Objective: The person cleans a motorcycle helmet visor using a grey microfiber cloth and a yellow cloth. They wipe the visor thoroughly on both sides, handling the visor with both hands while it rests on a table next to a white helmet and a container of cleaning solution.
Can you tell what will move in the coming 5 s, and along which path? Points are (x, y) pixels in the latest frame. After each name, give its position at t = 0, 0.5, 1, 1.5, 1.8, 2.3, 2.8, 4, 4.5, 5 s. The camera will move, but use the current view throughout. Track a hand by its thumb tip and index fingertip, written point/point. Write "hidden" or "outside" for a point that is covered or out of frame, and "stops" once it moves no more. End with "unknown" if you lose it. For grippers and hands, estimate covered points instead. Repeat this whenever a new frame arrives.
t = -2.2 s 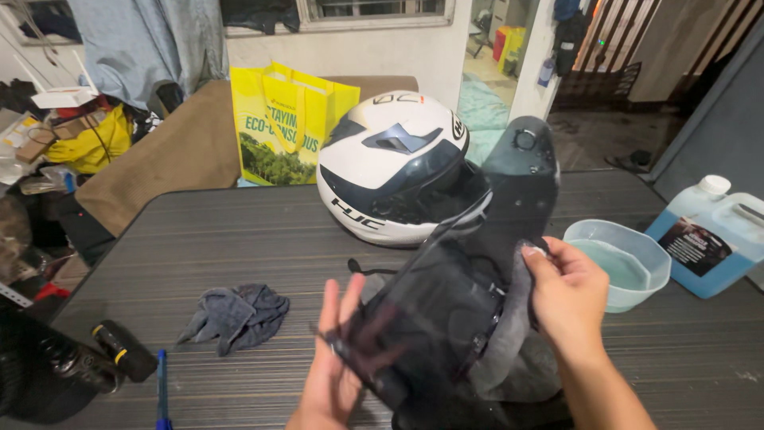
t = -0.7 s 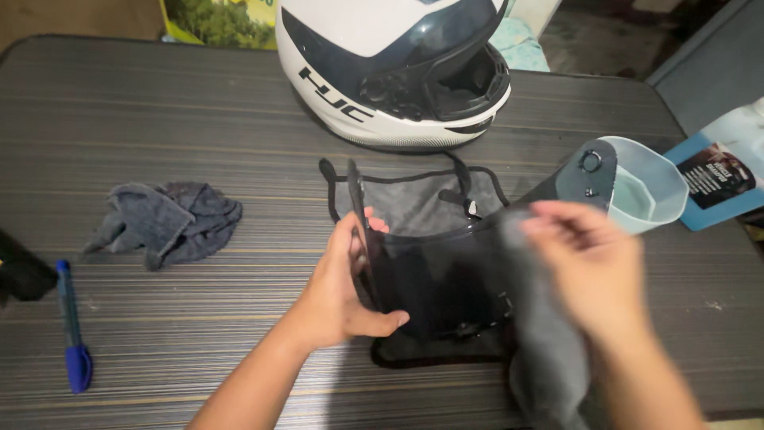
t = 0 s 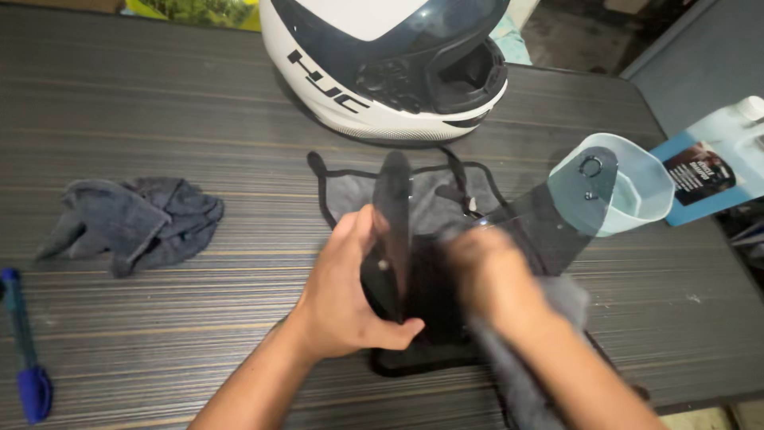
dark tinted helmet visor: (442, 281) (457, 260) (483, 264) (482, 264) (485, 266) (491, 271) (487, 282) (498, 301) (507, 304) (504, 305)
grey and yellow microfiber cloth: (531, 352) (540, 363) (490, 370) (473, 377) (457, 375) (446, 360) (407, 372) (372, 366) (362, 368) (354, 368)
left hand: (415, 326)/(392, 222) (382, 325)/(370, 221) (380, 330)/(371, 231) (380, 331)/(369, 227) (380, 333)/(363, 222) (344, 287)/(312, 185) (285, 238)/(311, 185) (292, 237)/(340, 215) (300, 227)/(322, 186) (296, 229)/(319, 187)
right hand: (466, 270)/(455, 262) (459, 317)/(428, 298) (402, 272)/(385, 254) (430, 309)/(402, 273) (414, 314)/(378, 287) (393, 267)/(389, 246) (359, 270)/(336, 245) (353, 264)/(330, 222) (361, 281)/(332, 248) (360, 299)/(334, 269)

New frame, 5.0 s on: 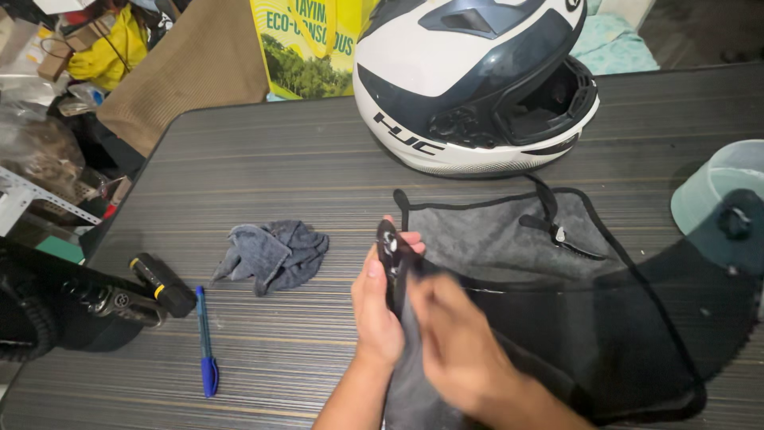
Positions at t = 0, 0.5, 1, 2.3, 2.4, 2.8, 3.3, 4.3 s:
dark tinted helmet visor: (579, 340) (572, 337) (575, 338) (581, 340) (568, 339) (568, 341) (577, 343) (609, 325)
grey and yellow microfiber cloth: (424, 388) (439, 397) (446, 395) (479, 421) (467, 421) (511, 413) (480, 426) outside
left hand: (371, 262)/(392, 224) (364, 260)/(387, 222) (373, 265)/(401, 233) (391, 268)/(407, 238) (391, 264)/(405, 237) (386, 264)/(405, 239) (398, 266)/(413, 238) (523, 409)/(469, 237)
right hand: (431, 324)/(405, 295) (432, 349)/(405, 310) (449, 323)/(439, 269) (490, 353)/(481, 302) (444, 348)/(419, 311) (449, 384)/(425, 334) (444, 363)/(425, 305) (523, 337)/(532, 300)

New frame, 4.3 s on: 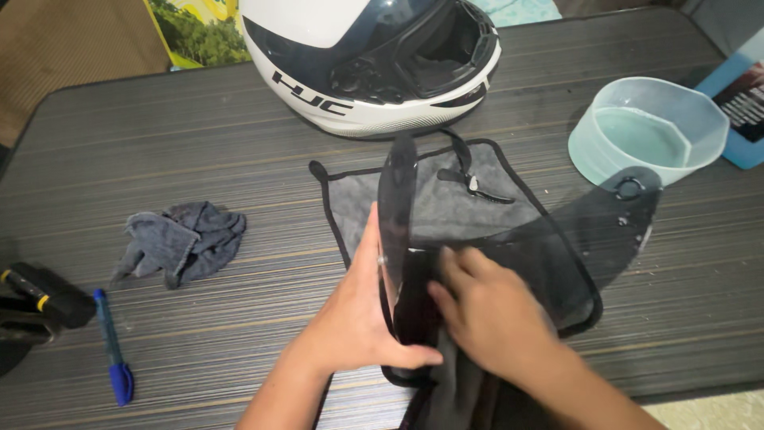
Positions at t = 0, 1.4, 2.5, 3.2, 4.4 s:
dark tinted helmet visor: (507, 269) (485, 269) (511, 276) (508, 273) (513, 270)
grey and yellow microfiber cloth: (489, 388) (593, 366) (598, 379) (586, 358) (592, 375)
left hand: (437, 361)/(375, 200) (475, 344)/(415, 179) (487, 363)/(443, 192) (488, 362)/(445, 187) (491, 360)/(453, 187)
right hand: (442, 293)/(449, 257) (516, 298)/(478, 256) (577, 298)/(556, 251) (586, 251)/(581, 228) (585, 286)/(583, 245)

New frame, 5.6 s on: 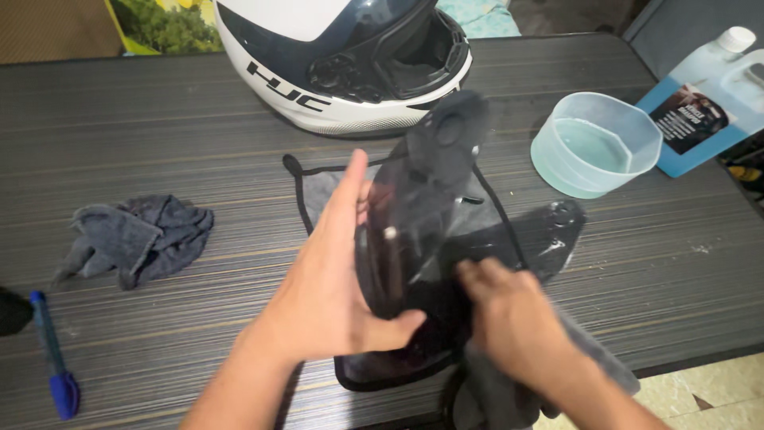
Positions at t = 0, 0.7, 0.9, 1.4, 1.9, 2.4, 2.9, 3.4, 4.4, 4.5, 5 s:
dark tinted helmet visor: (430, 281) (414, 275) (423, 281) (429, 277) (436, 291) (426, 281) (432, 259) (442, 271) (381, 113) (500, 151) (420, 268)
grey and yellow microfiber cloth: (513, 382) (504, 371) (505, 363) (434, 384) (384, 403) (391, 404) (425, 398) (526, 356) (604, 343) (602, 339) (592, 326)
left hand: (415, 325)/(355, 161) (359, 342)/(323, 235) (357, 355)/(326, 242) (340, 381)/(317, 240) (334, 374)/(311, 247) (365, 334)/(328, 215) (402, 297)/(341, 181) (415, 338)/(357, 189) (433, 249)/outside (466, 273)/outside (543, 245)/(548, 191)
right hand: (476, 318)/(463, 265) (441, 323)/(411, 279) (390, 355)/(352, 321) (356, 309)/(322, 278) (320, 345)/(286, 311) (376, 342)/(346, 331) (449, 335)/(428, 293) (553, 265)/(550, 224) (675, 283)/(639, 252) (662, 279)/(628, 249) (653, 273)/(627, 244)

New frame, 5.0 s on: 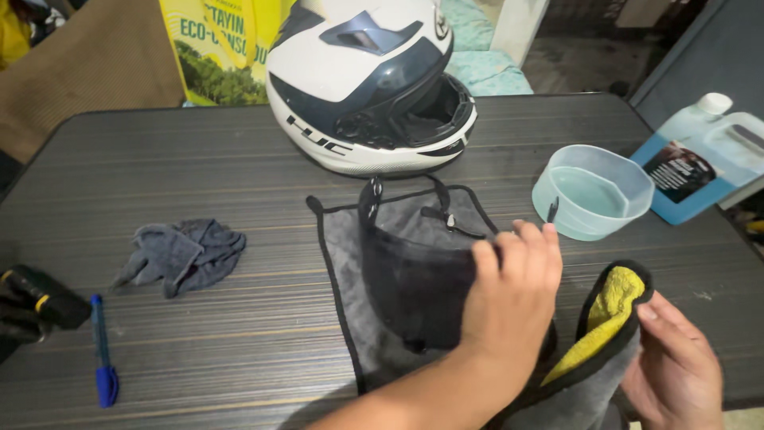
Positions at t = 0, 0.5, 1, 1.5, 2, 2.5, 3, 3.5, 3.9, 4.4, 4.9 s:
dark tinted helmet visor: (430, 293) (453, 301) (439, 293) (426, 277) (408, 283) (421, 265) (415, 278) (422, 277) (422, 288) stops
grey and yellow microfiber cloth: (591, 358) (584, 373) (575, 375) (530, 385) (484, 379) (478, 370) (481, 383) (490, 388) (522, 367) (515, 377) (506, 359)
left hand: (537, 277)/(540, 231) (420, 251)/(424, 225) (404, 259)/(410, 248) (375, 229)/(374, 239) (380, 237)/(366, 255) (373, 234)/(368, 251) (373, 236)/(365, 252) (373, 238)/(361, 257) (372, 240)/(346, 255) stops
right hand: (646, 310)/(621, 283) (635, 308)/(613, 283) (625, 301)/(608, 281) (536, 273)/(540, 244) (437, 299)/(420, 265) (397, 315)/(375, 287) (469, 317)/(444, 290) (460, 320)/(457, 312) (501, 251)/(502, 243) (467, 296)/(459, 279) (493, 254)/(502, 233)

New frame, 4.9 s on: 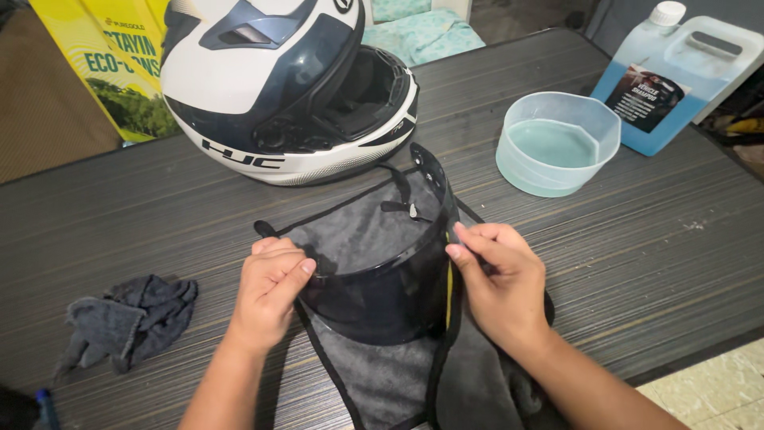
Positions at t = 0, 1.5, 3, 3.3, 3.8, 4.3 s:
dark tinted helmet visor: (382, 299) (404, 272) (343, 294) (366, 305) (375, 306) (396, 298)
grey and yellow microfiber cloth: (483, 364) (310, 349) (375, 355) (435, 340) (459, 325) (408, 361)
left hand: (312, 264)/(292, 287) (270, 248)/(276, 225) (278, 275)/(284, 270) (271, 251)/(279, 240) (322, 286)/(324, 278) (322, 283)/(325, 276)
right hand: (451, 248)/(456, 222) (257, 267)/(267, 263) (411, 252)/(395, 251) (414, 262)/(406, 258) (453, 225)/(442, 219) (367, 293)/(352, 288)

